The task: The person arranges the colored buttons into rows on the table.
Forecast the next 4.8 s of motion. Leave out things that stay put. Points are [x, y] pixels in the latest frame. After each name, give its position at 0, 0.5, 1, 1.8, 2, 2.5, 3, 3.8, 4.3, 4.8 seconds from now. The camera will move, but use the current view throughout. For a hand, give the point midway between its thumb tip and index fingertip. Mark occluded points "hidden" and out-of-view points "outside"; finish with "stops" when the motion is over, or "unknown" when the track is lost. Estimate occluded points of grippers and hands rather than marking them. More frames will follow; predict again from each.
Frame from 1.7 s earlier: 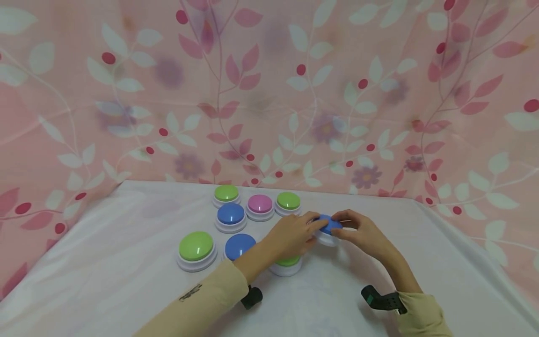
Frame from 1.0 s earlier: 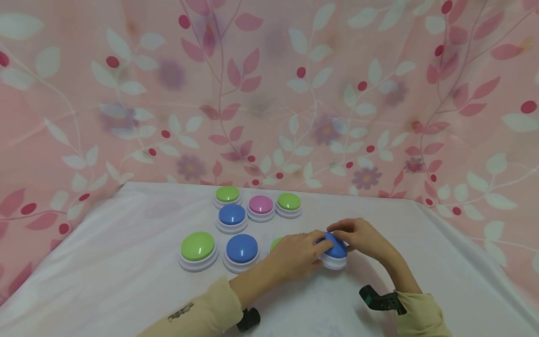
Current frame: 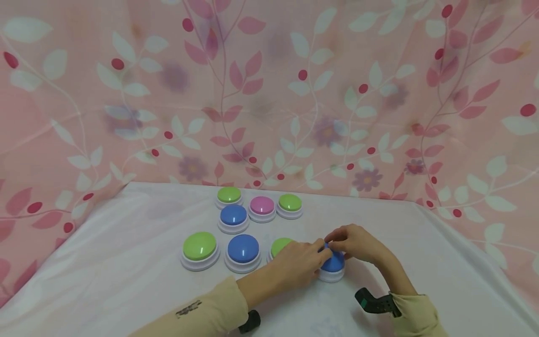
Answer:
left hand: [325, 267] [326, 264] [326, 263] [316, 247] [305, 236] [255, 204] [233, 209] [227, 217] stops
right hand: [326, 247] [326, 243] [326, 241] [322, 223] [318, 216] [281, 198] [245, 205] [234, 217] [231, 218] [230, 215]

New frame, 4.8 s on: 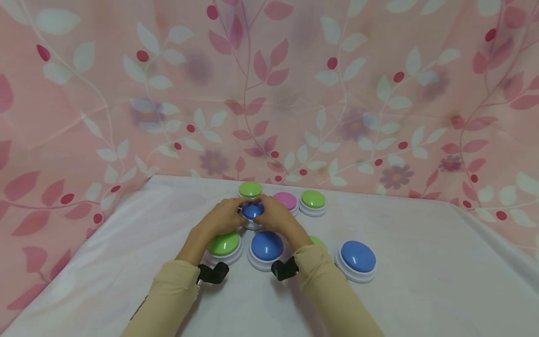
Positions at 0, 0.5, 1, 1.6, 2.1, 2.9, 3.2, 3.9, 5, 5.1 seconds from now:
blue button with white base: [253, 213] [255, 205] [258, 205] [252, 226] [236, 250] [212, 284] stops
left hand: [248, 212] [248, 205] [250, 206] [242, 231] [228, 261] [204, 298] [204, 301] [202, 299] [213, 276] [216, 268]
right hand: [251, 212] [253, 204] [255, 203] [250, 225] [235, 249] [209, 283] [209, 289] [209, 290] [236, 248] [244, 240]

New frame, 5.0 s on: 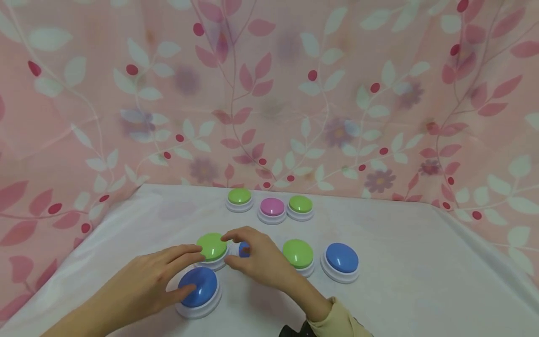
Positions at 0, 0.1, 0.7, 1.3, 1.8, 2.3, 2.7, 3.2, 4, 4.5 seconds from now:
pink button with white base: [272, 210] [272, 210] [272, 210] [271, 209] [271, 210] [270, 209] [269, 208] [267, 208] [267, 197] [265, 198]
left hand: [198, 278] [201, 270] [245, 222] [265, 202] [268, 206] [268, 207] [267, 207] [265, 205] [264, 198] [262, 201]
right hand: [221, 251] [229, 243] [267, 211] [270, 211] [272, 211] [270, 208] [270, 207] [268, 204] [271, 191] [267, 190]

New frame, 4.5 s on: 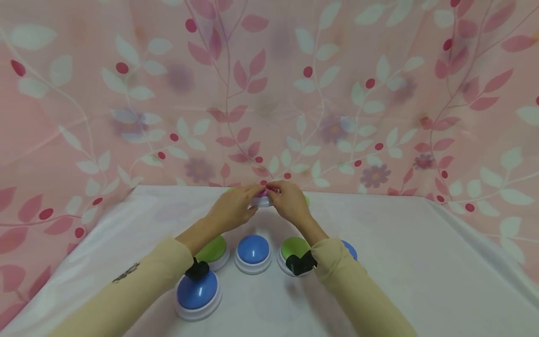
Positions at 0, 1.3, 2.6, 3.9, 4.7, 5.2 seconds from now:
pink button with white base: [263, 197] [257, 240] [255, 268] [255, 293] stops
left hand: [259, 199] [251, 253] [251, 285] [250, 310] [254, 317] [255, 318]
right hand: [264, 189] [258, 236] [256, 265] [247, 293] [248, 290] [250, 288]

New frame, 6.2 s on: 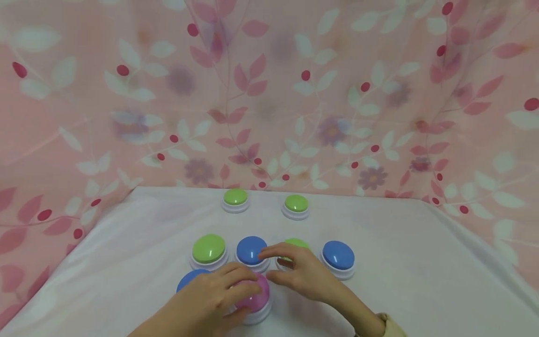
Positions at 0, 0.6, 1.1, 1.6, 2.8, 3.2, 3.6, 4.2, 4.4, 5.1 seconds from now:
green button with white base: [296, 206] [296, 206] [296, 206] [294, 204] [293, 204] [295, 194] [296, 189] [294, 186] [293, 188] [293, 221]
left hand: [256, 305] [282, 219] [285, 189] [286, 199] [290, 206] [288, 196] [288, 193] [287, 190] [286, 194] [281, 233]
right hand: [261, 268] [286, 208] [297, 197] [295, 205] [293, 203] [295, 193] [298, 186] [297, 184] [298, 187] [298, 224]

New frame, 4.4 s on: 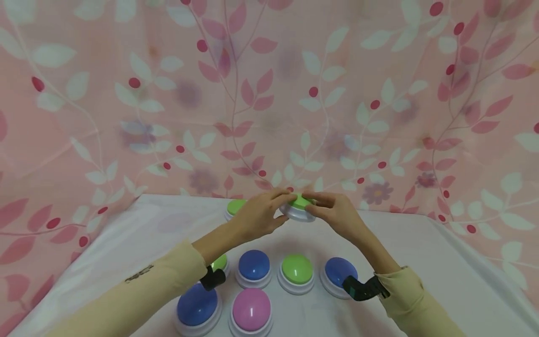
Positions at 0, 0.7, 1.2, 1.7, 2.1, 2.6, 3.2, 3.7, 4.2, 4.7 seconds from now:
green button with white base: [299, 206] [299, 243] [302, 275] [304, 302] [304, 314] [303, 318] stops
left hand: [291, 210] [286, 253] [290, 285] [295, 305] [296, 323] [292, 326] [293, 329] [294, 322] [281, 288] [250, 235]
right hand: [303, 203] [303, 244] [307, 278] [306, 307] [307, 318] [304, 322] [306, 331] [305, 322] [300, 286] [275, 230]

